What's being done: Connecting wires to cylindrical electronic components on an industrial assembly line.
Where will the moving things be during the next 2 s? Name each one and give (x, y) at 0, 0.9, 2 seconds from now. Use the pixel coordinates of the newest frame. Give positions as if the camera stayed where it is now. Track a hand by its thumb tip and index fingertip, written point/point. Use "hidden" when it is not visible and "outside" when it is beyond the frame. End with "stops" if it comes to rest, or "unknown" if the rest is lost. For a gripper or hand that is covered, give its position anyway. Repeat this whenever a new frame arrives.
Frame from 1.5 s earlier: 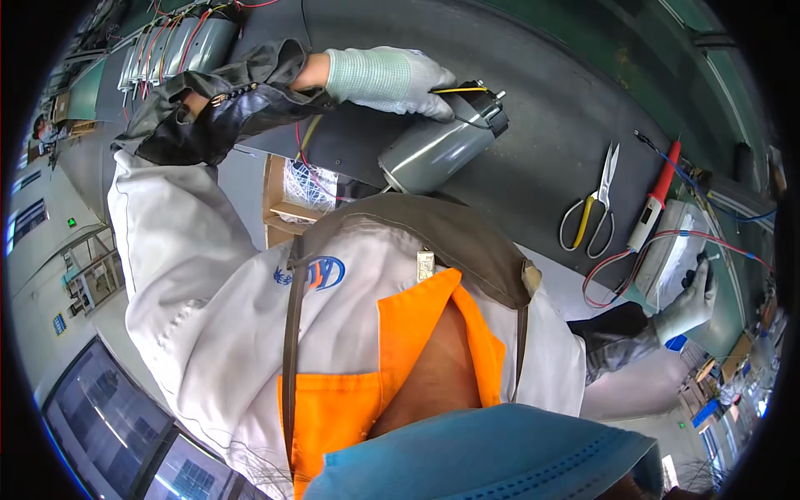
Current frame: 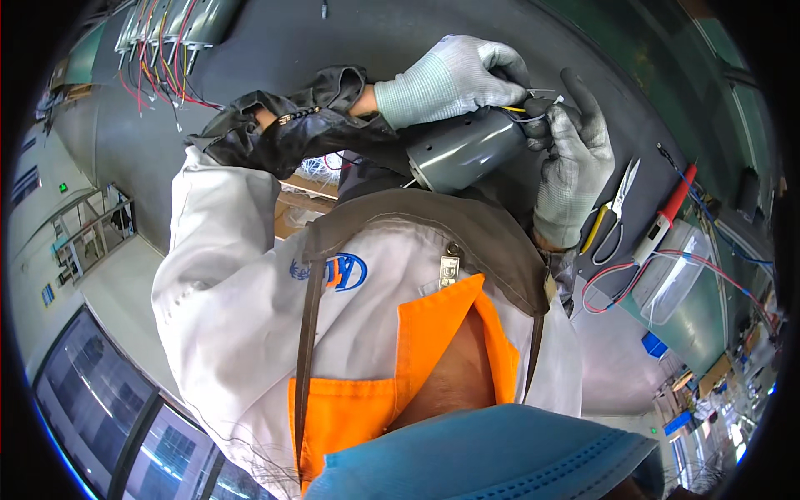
gray cylindrical motor with wires: (469, 149) (482, 161) (469, 163)
small white wire connector: (559, 99) (552, 120) hidden
left hand: (520, 95)/(514, 79) (529, 108)/(540, 87) (501, 144)/(525, 137)
right hand: (556, 111)/(565, 81) (577, 125)/(571, 120) (586, 78)/(567, 75)

